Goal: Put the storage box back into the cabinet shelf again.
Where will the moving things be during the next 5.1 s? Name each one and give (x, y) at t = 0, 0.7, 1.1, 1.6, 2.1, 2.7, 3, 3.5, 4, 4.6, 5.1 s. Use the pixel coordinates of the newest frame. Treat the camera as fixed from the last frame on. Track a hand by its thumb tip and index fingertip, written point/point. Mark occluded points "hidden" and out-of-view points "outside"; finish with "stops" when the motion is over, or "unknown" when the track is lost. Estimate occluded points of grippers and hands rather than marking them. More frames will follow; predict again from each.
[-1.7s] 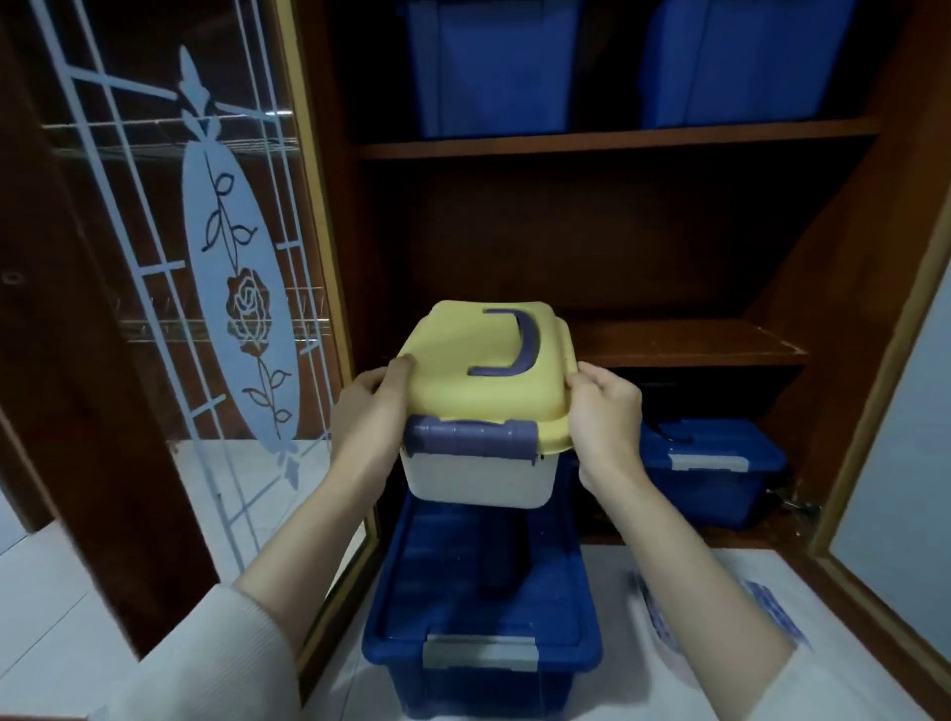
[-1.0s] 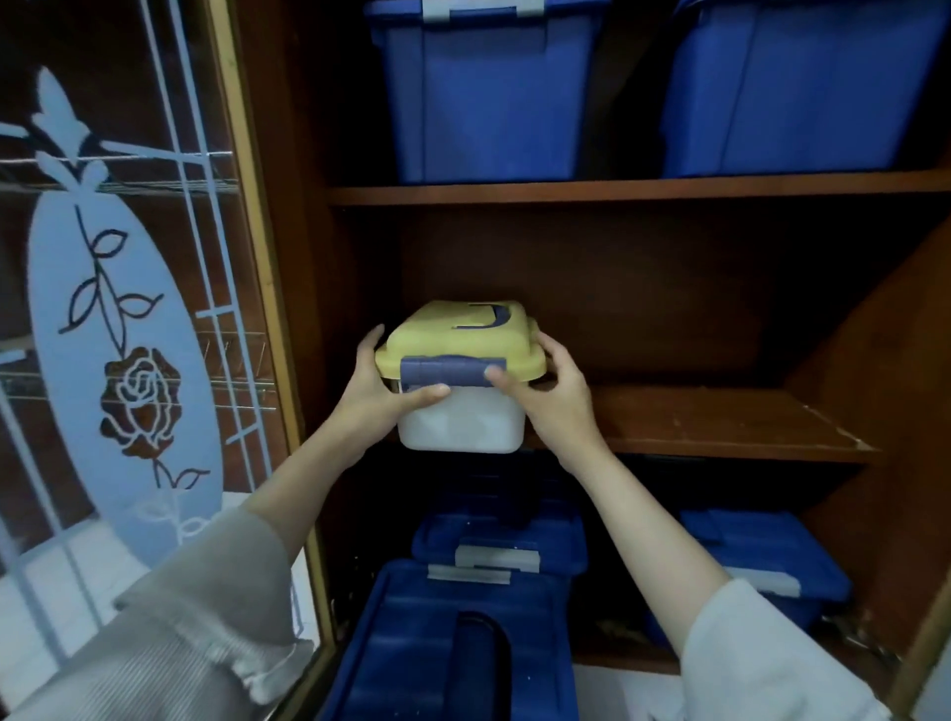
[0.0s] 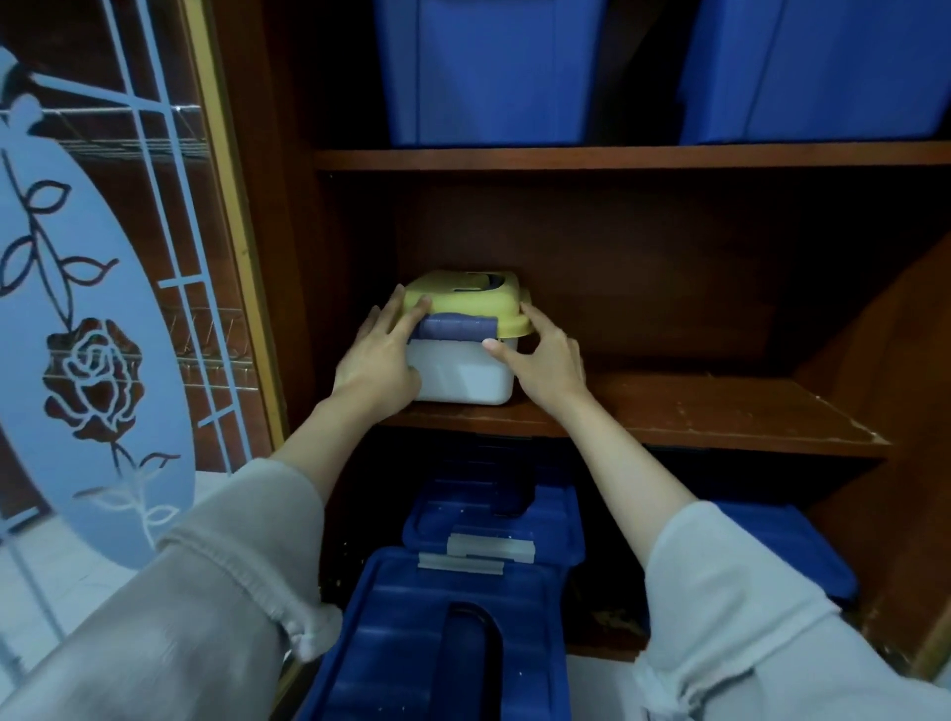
blue storage box with black handle: (443, 642) (443, 642) (455, 653) (493, 636) (638, 467) (699, 396) (695, 370) (711, 369) (712, 360) (725, 359) (733, 359)
left hand: (403, 364)/(422, 287) (364, 616)/(353, 560) (331, 682)/(334, 640) (316, 682)/(326, 637) (464, 461)/(475, 452) (688, 396)/(636, 317) (704, 351)/(654, 296) (722, 353)/(682, 299) (711, 341)/(677, 286) stops
right hand: (484, 338)/(523, 298) (490, 603)/(519, 531) (535, 719)/(575, 670) (603, 709)/(629, 672) (896, 518)/(871, 473) (924, 296)/(870, 342) (818, 350)/(865, 301) (831, 350)/(889, 304) (826, 334)/(876, 291) stops

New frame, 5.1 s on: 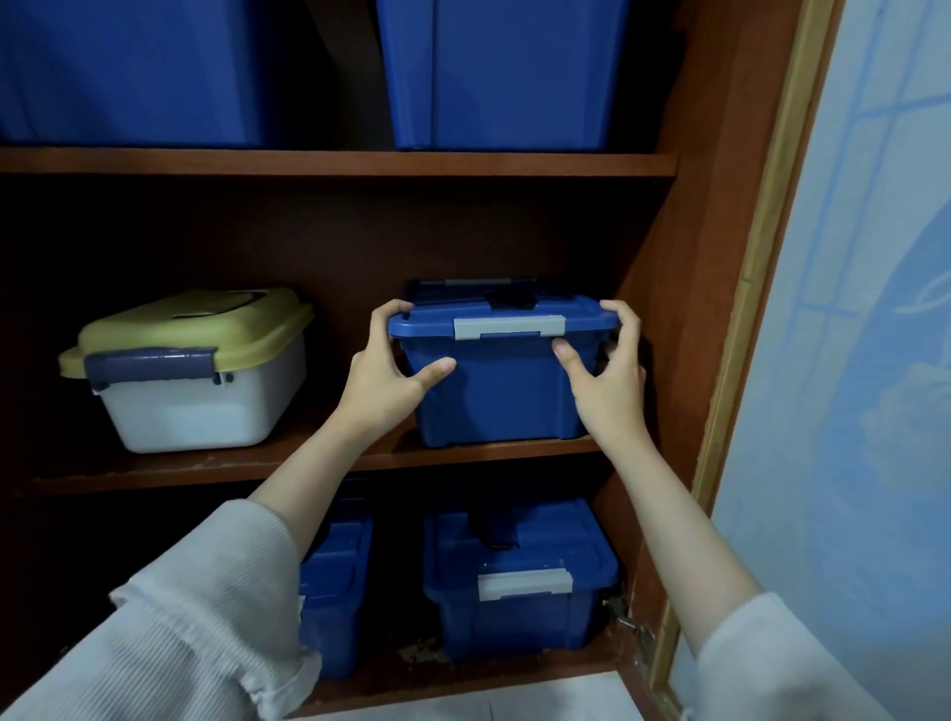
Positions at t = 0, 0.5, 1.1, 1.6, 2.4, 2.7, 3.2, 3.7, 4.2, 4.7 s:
blue storage box with black handle: (137, 68) (137, 68) (137, 68) (137, 68) (137, 68) (137, 68) (130, 47) (146, 61) outside (118, 126)
left hand: (453, 357)/(417, 299) (457, 360)/(421, 308) (430, 375)/(417, 286) (211, 353)/(207, 327) (214, 370)/(204, 308) (112, 310)/(127, 290) outside outside outside outside
right hand: (555, 341)/(596, 298) (565, 338)/(602, 303) (490, 343)/(490, 299) (421, 339)/(444, 311) (420, 335)/(454, 319) (418, 331)/(453, 320) outside outside outside outside/(271, 12)

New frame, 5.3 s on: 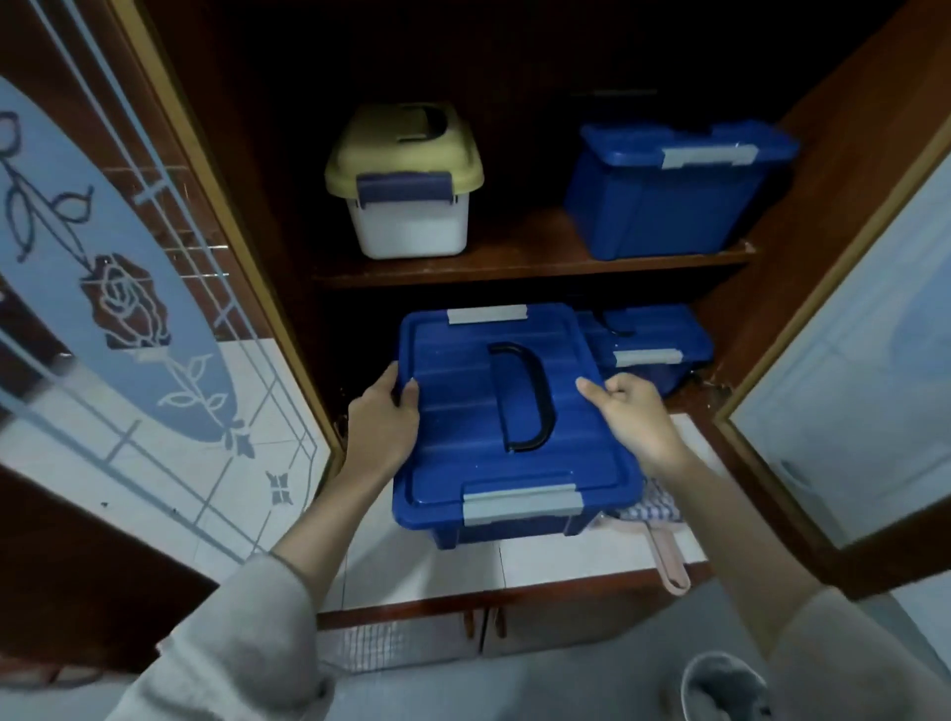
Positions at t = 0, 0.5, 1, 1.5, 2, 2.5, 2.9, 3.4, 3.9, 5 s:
blue storage box with black handle: (508, 424) (463, 489) (471, 541) stops
blue storage box with black handle: outside outside outside outside outside outside outside outside outside (543, 237)
left hand: (411, 374)/(396, 349) (382, 465)/(361, 439) (410, 453)/(387, 409) (417, 460)/(400, 426) (519, 251)/(512, 266) outside outside outside outside (379, 123)/(381, 95)
right hand: (577, 380)/(619, 400) (533, 454)/(551, 476) (495, 444)/(505, 396) (475, 457)/(480, 421) (605, 210)/(609, 193) outside outside outside outside (664, 136)/(676, 159)

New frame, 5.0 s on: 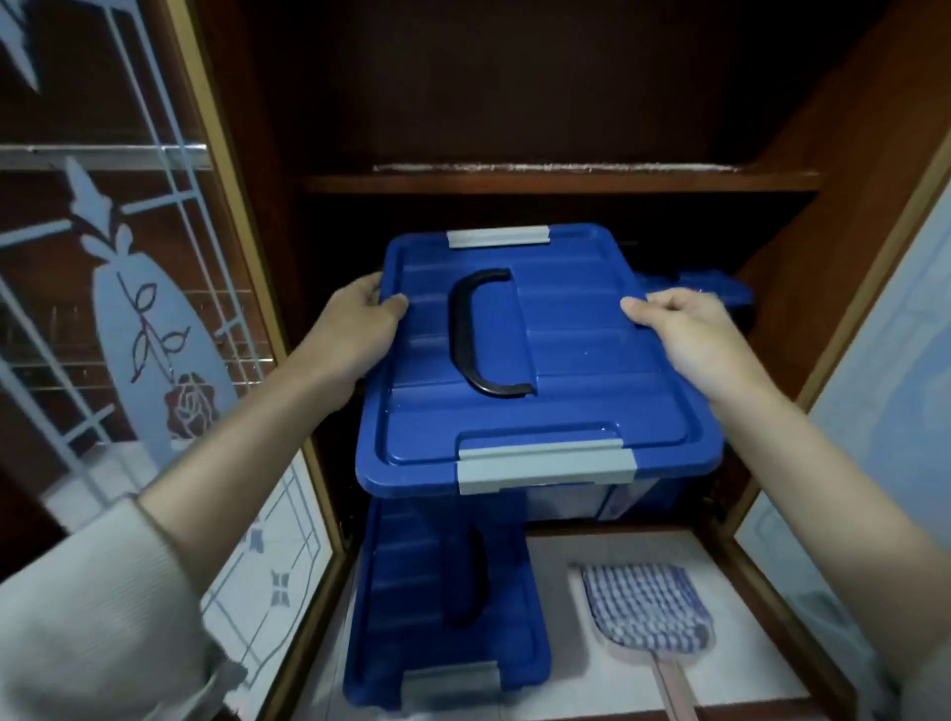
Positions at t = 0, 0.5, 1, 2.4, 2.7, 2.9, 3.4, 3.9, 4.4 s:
blue storage box with black handle: (532, 364) (455, 516) (451, 530) (419, 522) stops
pink dustpan: (654, 639) (654, 639) (654, 639) (647, 625) (640, 623) (649, 620) (696, 536) (591, 433) (444, 481)
blue and white checkered cloth: (645, 607) (645, 607) (645, 607) (642, 597) (636, 598) (643, 594) (688, 507) (581, 403) (442, 451)
left hand: (404, 282)/(408, 260) (360, 445)/(352, 425) (360, 468)/(340, 440) (644, 653)/(602, 638) (635, 671)/(603, 629) (629, 641)/(595, 597) (678, 538)/(628, 497) (510, 404)/(497, 393) (361, 453)/(370, 450)
right hand: (620, 296)/(630, 314) (528, 458)/(536, 467) (522, 475)/(534, 483) (708, 595)/(713, 618) (691, 597)/(696, 612) (704, 602)/(703, 605) (766, 516)/(757, 513) (656, 392)/(644, 393) (516, 441)/(507, 442)

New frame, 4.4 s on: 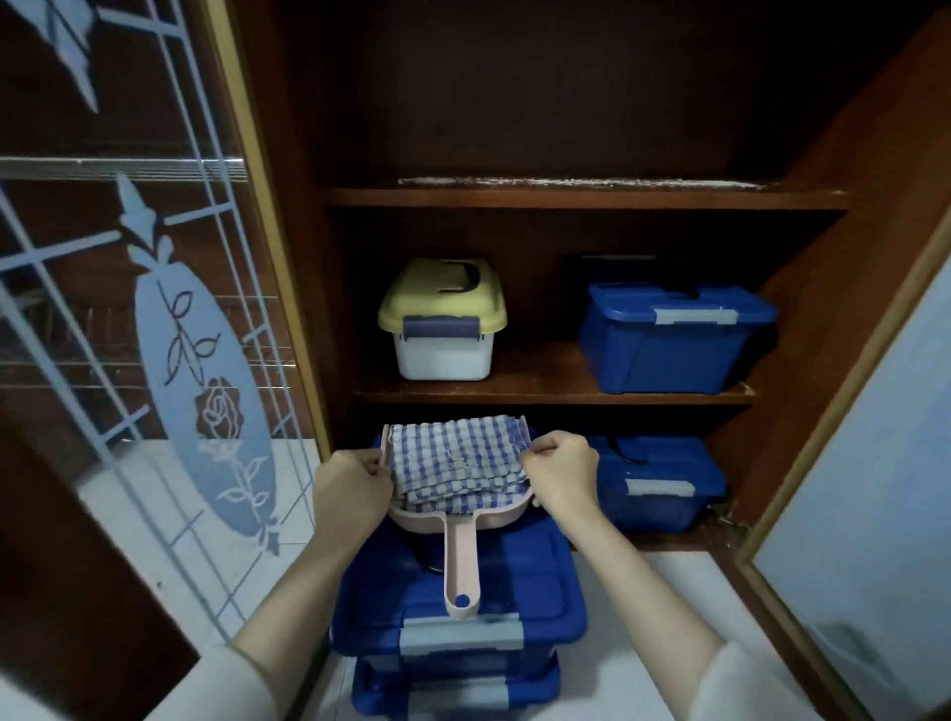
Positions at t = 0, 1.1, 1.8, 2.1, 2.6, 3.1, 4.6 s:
blue and white checkered cloth: (456, 462) (434, 460) (473, 374) (529, 278) (528, 117) (416, 131) (435, 145)
left hand: (376, 462)/(385, 459) (387, 449)/(383, 445) (393, 349)/(396, 348) (421, 276)/(388, 227) (398, 239)/(367, 154) (394, 249)/(366, 148) (389, 248)/(364, 157)
right hand: (530, 455)/(520, 456) (441, 502)/(437, 437) (492, 380)/(478, 390) (535, 272)/(523, 274) (516, 141)/(520, 113) (441, 133)/(399, 124) (405, 157)/(377, 157)

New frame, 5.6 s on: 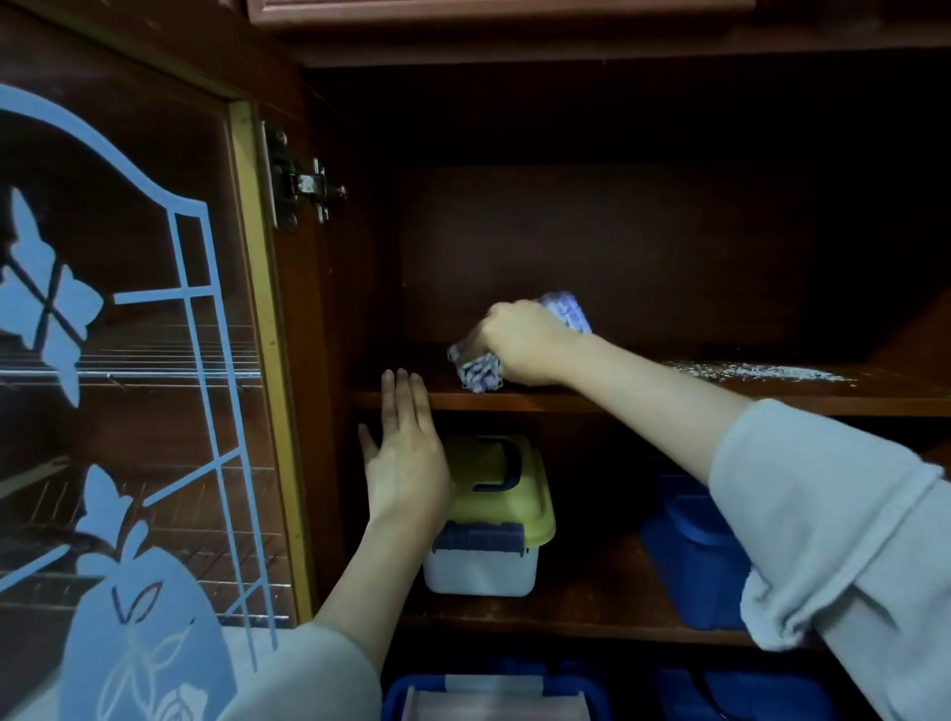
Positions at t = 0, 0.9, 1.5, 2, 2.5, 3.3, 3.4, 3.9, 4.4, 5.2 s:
blue and white checkered cloth: (513, 345) (579, 327) (799, 289) (847, 320) (804, 331) (799, 300) (797, 292) (818, 274) (819, 267) (756, 321)
left hand: (428, 448)/(401, 364) (428, 453)/(404, 366) (667, 408)/(619, 331) (684, 367)/(629, 309) stops
right hand: (496, 346)/(464, 347) (594, 323)/(535, 305) (882, 306)/(801, 232) (913, 346)/(841, 283) (852, 353)/(824, 346) (839, 301)/(796, 287) (833, 304)/(794, 281) (867, 278)/(837, 267) (859, 283)/(829, 270) (792, 335)/(766, 346)

